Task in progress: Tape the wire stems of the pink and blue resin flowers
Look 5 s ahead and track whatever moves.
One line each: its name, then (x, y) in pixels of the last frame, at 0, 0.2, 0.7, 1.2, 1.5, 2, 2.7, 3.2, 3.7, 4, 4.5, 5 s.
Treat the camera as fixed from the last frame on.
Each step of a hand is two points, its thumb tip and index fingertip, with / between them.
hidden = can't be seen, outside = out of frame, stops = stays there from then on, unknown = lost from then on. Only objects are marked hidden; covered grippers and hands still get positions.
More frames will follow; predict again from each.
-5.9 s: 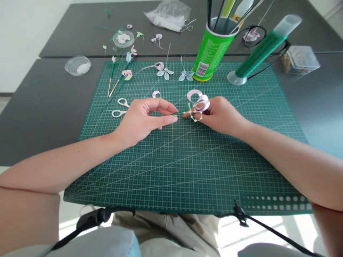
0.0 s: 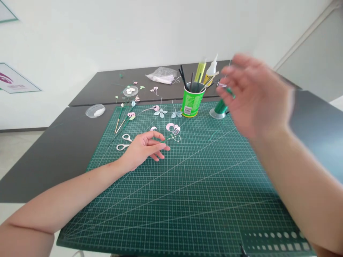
pink flower sprig on green-wrapped stick: (169, 138) (167, 135) (165, 137) (166, 140) (171, 150) (181, 168) (179, 157) (177, 151) (173, 145) (171, 140) (170, 138) (168, 137)
left hand: (168, 145)/(162, 142) (170, 143)/(161, 140) (170, 144)/(160, 140) (168, 146)/(161, 143) (175, 164)/(169, 161) (177, 173)/(170, 173) (170, 159)/(170, 162) (168, 153)/(167, 155) (165, 149)/(166, 151) (163, 146)/(167, 143) (162, 143)/(165, 142) (161, 142)/(164, 140)
right hand: (228, 86)/(223, 78) (188, 125)/(184, 118) (170, 150)/(163, 141) (170, 149)/(172, 156) (172, 154)/(169, 161) (169, 147)/(166, 152) (171, 137)/(169, 141) (171, 139)/(169, 141) (168, 148)/(169, 151) (169, 148)/(168, 152) (170, 158)/(167, 160) (169, 174)/(164, 177)

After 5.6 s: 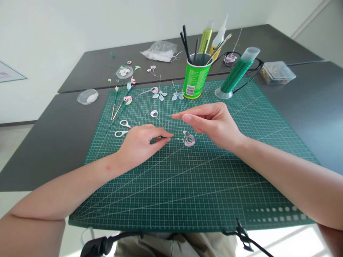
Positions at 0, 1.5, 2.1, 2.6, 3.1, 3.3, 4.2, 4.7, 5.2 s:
pink flower sprig on green-wrapped stick: (179, 139) (181, 145) (182, 140) (181, 138) (168, 121) (168, 119) (163, 121) (168, 126) (169, 129)
left hand: (168, 138)/(172, 138) (169, 140)/(169, 146) (169, 140)/(170, 142) (169, 139)/(172, 135) (167, 127)/(165, 126) (166, 127)/(165, 124) (172, 130)/(162, 129) (177, 136)/(166, 134) (176, 139)/(166, 130)
right hand: (178, 117)/(172, 120) (173, 120)/(169, 124) (172, 122)/(169, 125) (173, 124)/(169, 127) (171, 126)/(173, 133) (172, 131)/(171, 138) (194, 102)/(190, 101) (173, 125)/(167, 131) (165, 135)/(170, 133)

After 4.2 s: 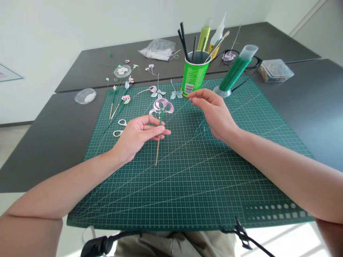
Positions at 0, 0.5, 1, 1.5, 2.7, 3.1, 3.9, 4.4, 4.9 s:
pink flower sprig on green-wrapped stick: (161, 120) (166, 125) (167, 127) (170, 126) stops
left hand: (170, 128)/(160, 128) (175, 135)/(165, 133) (174, 138)/(164, 129) (174, 133)/(171, 132) (177, 141)/(168, 144) (180, 146)/(163, 143) (179, 149)/(161, 143) (179, 148)/(159, 143) (180, 147)/(157, 142)
right hand: (192, 101)/(188, 99) (171, 124)/(165, 130) (162, 133)/(169, 132) (166, 133)/(170, 133) (165, 133)/(174, 130) (165, 134)/(173, 132) (165, 132)/(171, 132) (165, 136)/(172, 133) (166, 137)/(173, 133)

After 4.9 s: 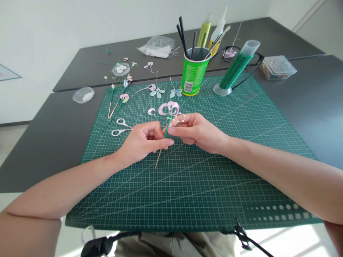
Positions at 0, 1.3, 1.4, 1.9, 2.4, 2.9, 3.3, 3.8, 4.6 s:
left hand: (178, 147)/(156, 142) (177, 147)/(162, 143) (176, 147)/(162, 143) (177, 149)/(159, 143) (176, 148)/(157, 141) (178, 152)/(165, 145) (174, 136)/(175, 139) (177, 140)/(164, 143) (178, 149)/(159, 142)

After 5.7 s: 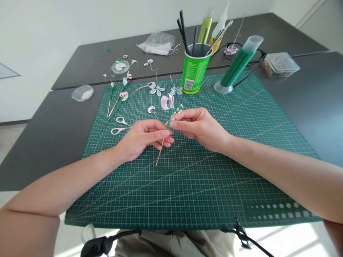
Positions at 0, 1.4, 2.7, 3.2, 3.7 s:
left hand: (174, 133)/(168, 136) (178, 137)/(160, 138) (176, 133)/(166, 133) (173, 128)/(166, 133) (173, 129)/(164, 135)

